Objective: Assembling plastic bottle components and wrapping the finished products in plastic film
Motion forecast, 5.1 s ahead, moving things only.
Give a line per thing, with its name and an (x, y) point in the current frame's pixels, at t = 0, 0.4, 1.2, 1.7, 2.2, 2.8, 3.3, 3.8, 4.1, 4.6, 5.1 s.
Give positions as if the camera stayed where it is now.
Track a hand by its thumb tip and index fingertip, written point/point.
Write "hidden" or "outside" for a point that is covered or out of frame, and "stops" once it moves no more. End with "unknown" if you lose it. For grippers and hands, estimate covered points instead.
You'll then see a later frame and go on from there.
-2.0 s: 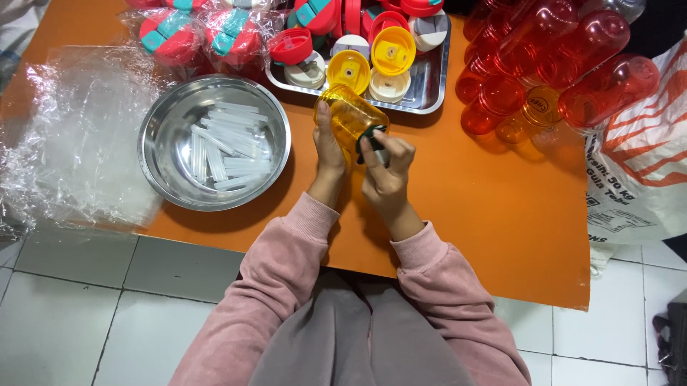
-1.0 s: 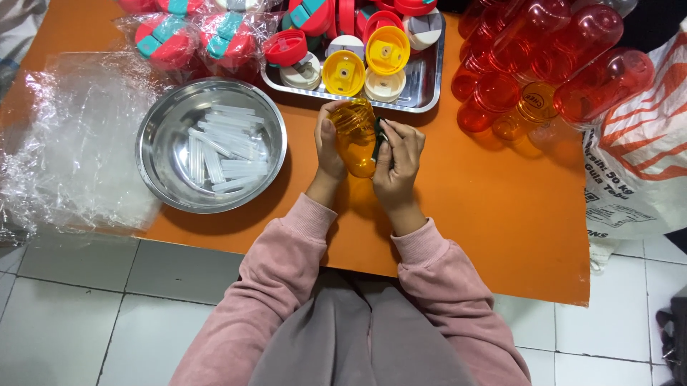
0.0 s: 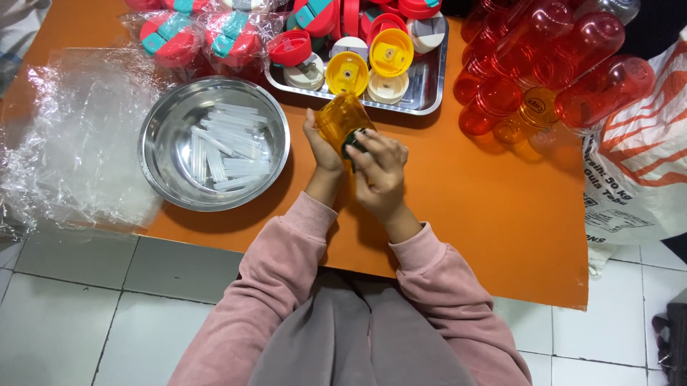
transparent yellow plastic bottle: (343, 124) (348, 134) (366, 139) (362, 142) (357, 111) (351, 125) (347, 126) (350, 124) (345, 123) (358, 125) (369, 126)
dark green and white patterned cloth: (355, 145) (375, 138) (383, 139) (377, 183) (383, 173) (365, 144) (356, 155) (362, 147) (352, 159) (392, 148) (391, 141)
left hand: (310, 108)/(343, 96) (313, 112)/(356, 101) (350, 123)/(378, 105) (328, 133)/(381, 96) (355, 120)/(331, 79) (323, 113)/(353, 105) (322, 111)/(356, 107) (322, 105)/(354, 105) (313, 111)/(347, 108) (330, 101)/(361, 100) (369, 124)/(360, 90)
right hand: (359, 155)/(350, 147) (381, 142)/(373, 127) (387, 148)/(381, 127) (396, 147)/(379, 137) (397, 145)/(377, 137) (369, 153)/(361, 142) (366, 156)/(353, 157) (367, 152)/(357, 152) (359, 155)/(350, 164) (400, 147)/(386, 149) (389, 153)/(391, 140)

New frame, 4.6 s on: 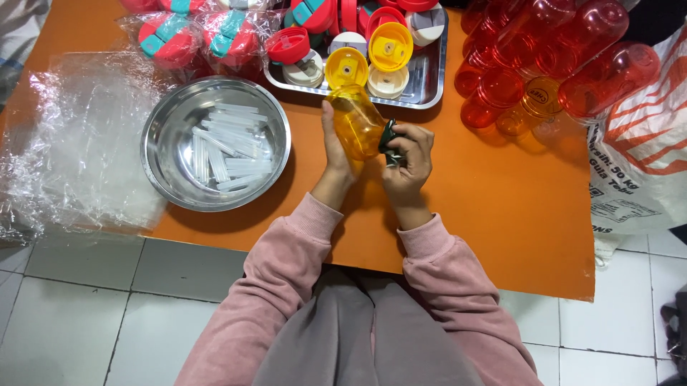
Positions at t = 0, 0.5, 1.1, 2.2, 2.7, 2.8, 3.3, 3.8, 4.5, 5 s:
transparent yellow plastic bottle: (356, 122) (367, 122) (376, 135) (369, 153) (380, 174) (379, 173) (373, 126) (376, 131) (375, 133) (373, 147)
dark green and white patterned cloth: (391, 144) (389, 137) (398, 132) (401, 156) (376, 148) (374, 148) (410, 127) (388, 126) (399, 126) (404, 166)
left hand: (326, 98)/(358, 96) (367, 121)/(357, 87) (384, 145)/(373, 93) (347, 151)/(365, 87) (384, 171)/(382, 107) (386, 170)/(383, 106) (392, 148)/(363, 90) (390, 143)/(373, 106) (397, 150)/(381, 107) (381, 178)/(378, 117)
right hand: (399, 142)/(384, 146) (387, 149)/(389, 136) (405, 131)/(402, 124) (408, 134)/(397, 124) (391, 140)/(377, 139) (388, 143)/(376, 143) (419, 124)/(417, 120) (383, 134)/(378, 129) (397, 132)/(391, 129) (393, 151)/(393, 146)

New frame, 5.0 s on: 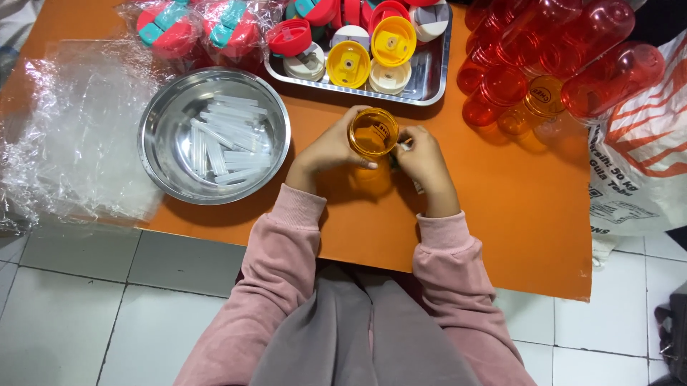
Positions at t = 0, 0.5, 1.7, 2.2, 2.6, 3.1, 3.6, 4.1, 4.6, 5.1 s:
dark green and white patterned cloth: (404, 159) (393, 176) (393, 176) (393, 176) (393, 176) (393, 176) (394, 168) (425, 157) (394, 121) (378, 126)
translucent white plastic straw: hidden hidden hidden hidden (246, 137) (292, 143) (344, 110) (358, 83) (359, 93) (361, 102)
left hand: (380, 171)/(379, 110) (373, 180)/(375, 114) (248, 163)/(239, 139) (246, 163)/(234, 139) (237, 140)/(230, 129) (286, 136)/(298, 141) (347, 112)/(355, 107) (362, 98)/(369, 86) (362, 105)/(368, 87) (355, 117)/(366, 94)
right hand: (393, 145)/(393, 139) (405, 121)/(402, 130) (257, 151)/(253, 135) (255, 156)/(251, 142) (253, 143)/(251, 124) (383, 151)/(383, 147) (390, 192)/(394, 162) (439, 159)/(422, 146) (397, 126)/(399, 120) (377, 122)/(377, 110)

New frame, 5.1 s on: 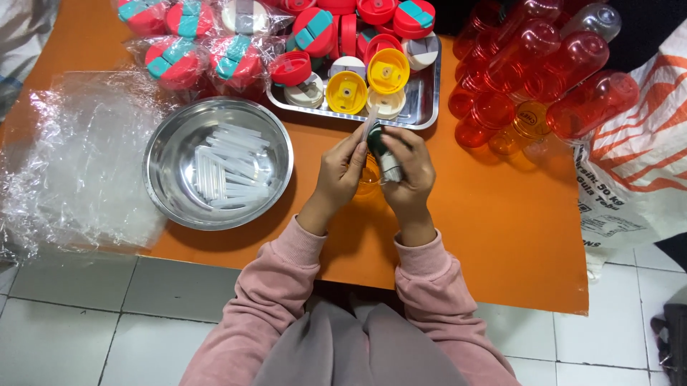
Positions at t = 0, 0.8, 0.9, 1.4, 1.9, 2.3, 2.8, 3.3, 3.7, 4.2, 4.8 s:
dark green and white patterned cloth: (383, 152) (405, 154) (403, 154) (415, 160) (388, 161) (389, 162) (410, 158) (404, 154) (390, 161) (384, 167) (393, 161)
translucent white plastic straw: (366, 130) (387, 147) (386, 146) (393, 154) (385, 139) (389, 139) (389, 148) (378, 149) (384, 143) (381, 143) (377, 148)
left hand: (361, 143)/(371, 122) (379, 162)/(388, 135) (377, 161)/(387, 134) (382, 168)/(395, 143) (368, 160)/(375, 162) (371, 161)/(375, 169) (374, 158)/(383, 147) (366, 154)/(366, 171) (360, 153)/(360, 176) (357, 151)/(362, 178) (361, 151)/(364, 166)
right hand: (381, 148)/(383, 137) (397, 143)/(394, 134) (393, 146)/(392, 135) (406, 146)/(409, 138) (377, 148)/(378, 140) (378, 149)/(381, 141) (404, 144)/(409, 137) (391, 141)/(394, 132) (375, 148)/(378, 140) (369, 156)/(371, 147) (374, 151)/(380, 141)

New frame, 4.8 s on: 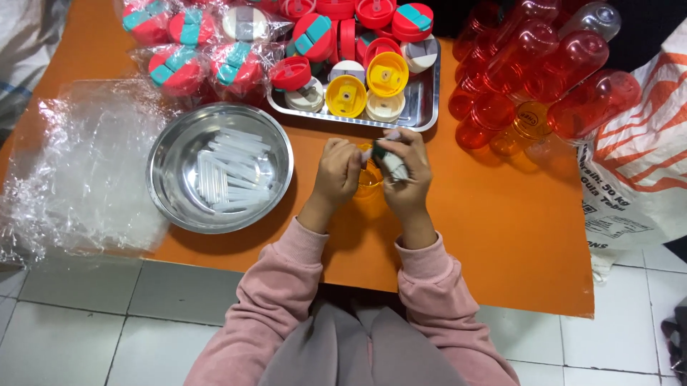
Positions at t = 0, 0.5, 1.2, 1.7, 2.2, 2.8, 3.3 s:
dark green and white patterned cloth: (390, 162) (400, 151) (401, 151) (402, 163) (393, 163) (395, 165) (402, 160)
translucent white plastic straw: (376, 149) (374, 151) (375, 152) (367, 155) (339, 141) (381, 150) (383, 149)
left hand: (359, 152)/(364, 168) (354, 149)/(354, 177) (356, 151)/(358, 178) (360, 164)/(366, 167) (344, 146)/(357, 146) (374, 160)/(384, 151) (381, 160)/(383, 146)
right hand: (372, 153)/(378, 142) (382, 145)/(385, 134) (386, 145)/(389, 136) (388, 150)/(394, 144) (383, 153)/(386, 146) (391, 150)/(389, 143) (393, 145)/(397, 136)

